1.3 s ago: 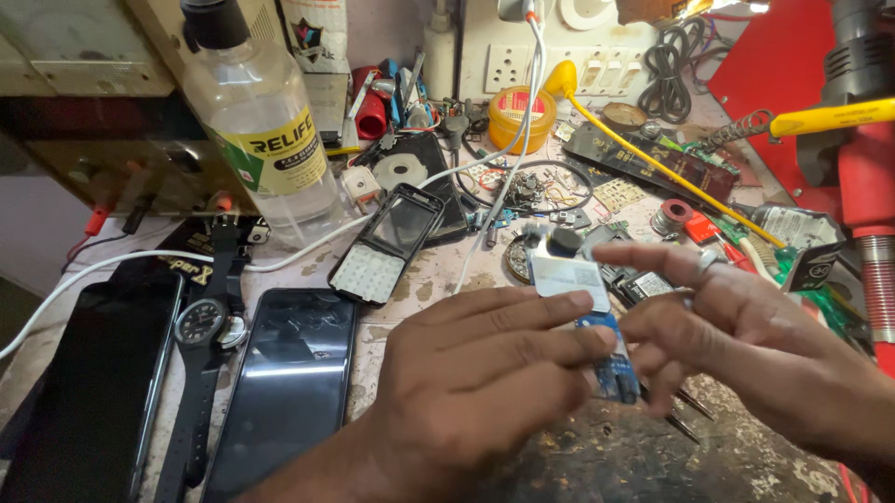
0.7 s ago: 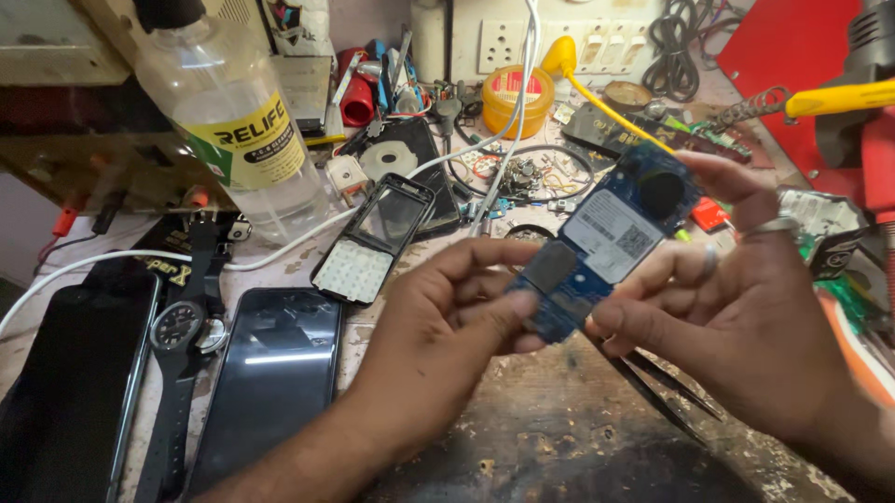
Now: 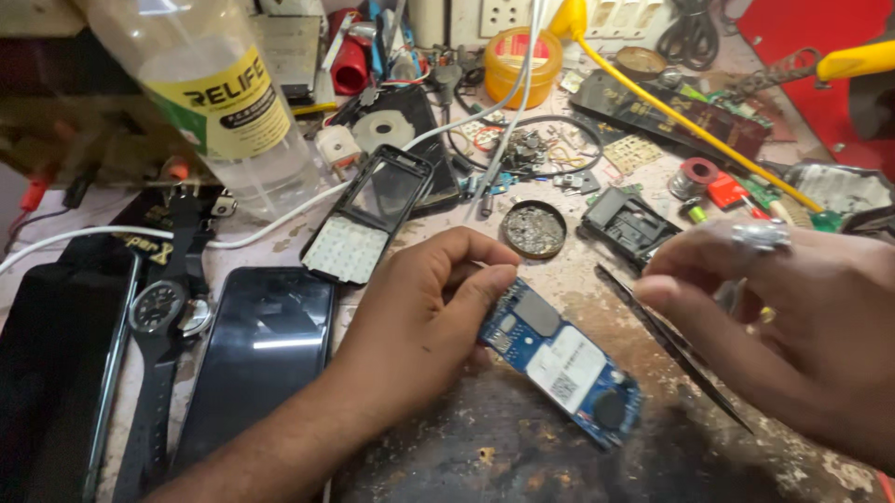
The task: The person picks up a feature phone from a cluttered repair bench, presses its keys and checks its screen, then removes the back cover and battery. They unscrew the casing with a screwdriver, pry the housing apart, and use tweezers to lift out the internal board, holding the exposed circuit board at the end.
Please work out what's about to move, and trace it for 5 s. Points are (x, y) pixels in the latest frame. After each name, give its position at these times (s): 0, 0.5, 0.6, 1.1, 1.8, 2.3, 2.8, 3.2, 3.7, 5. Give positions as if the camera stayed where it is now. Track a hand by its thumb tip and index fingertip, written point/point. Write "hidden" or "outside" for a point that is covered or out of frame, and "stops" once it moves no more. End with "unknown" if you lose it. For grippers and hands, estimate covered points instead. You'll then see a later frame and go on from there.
blue phone circuit board with white label: (562, 363) (579, 358) (583, 360) (604, 344) (605, 345) (601, 351) (583, 358) (582, 373) stops
left hand: (503, 279)/(512, 281) (494, 291)/(512, 278) (492, 301)/(511, 283) (497, 299)/(516, 290) (497, 301)/(513, 290) (503, 302)/(520, 293) (502, 320)/(503, 294) (534, 389)/(531, 293) (528, 386)/(524, 300) outside/(218, 30)
right hand: (632, 303)/(647, 268) (577, 420)/(566, 307) (577, 417)/(567, 306) (601, 382)/(592, 301) (603, 390)/(592, 304) (596, 403)/(582, 311) (593, 392)/(586, 316) (823, 106)/(853, 64) (753, 140)/(755, 144) (825, 124)/(821, 96)

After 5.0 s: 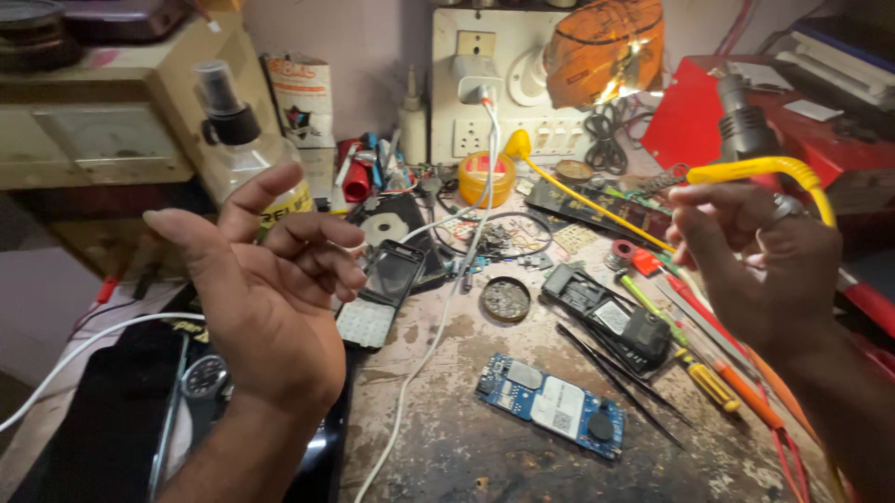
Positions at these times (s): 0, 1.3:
left hand: (154, 223)/(298, 180) (463, 337)/(464, 280)
right hand: (682, 218)/(676, 201) (861, 135)/(841, 141)

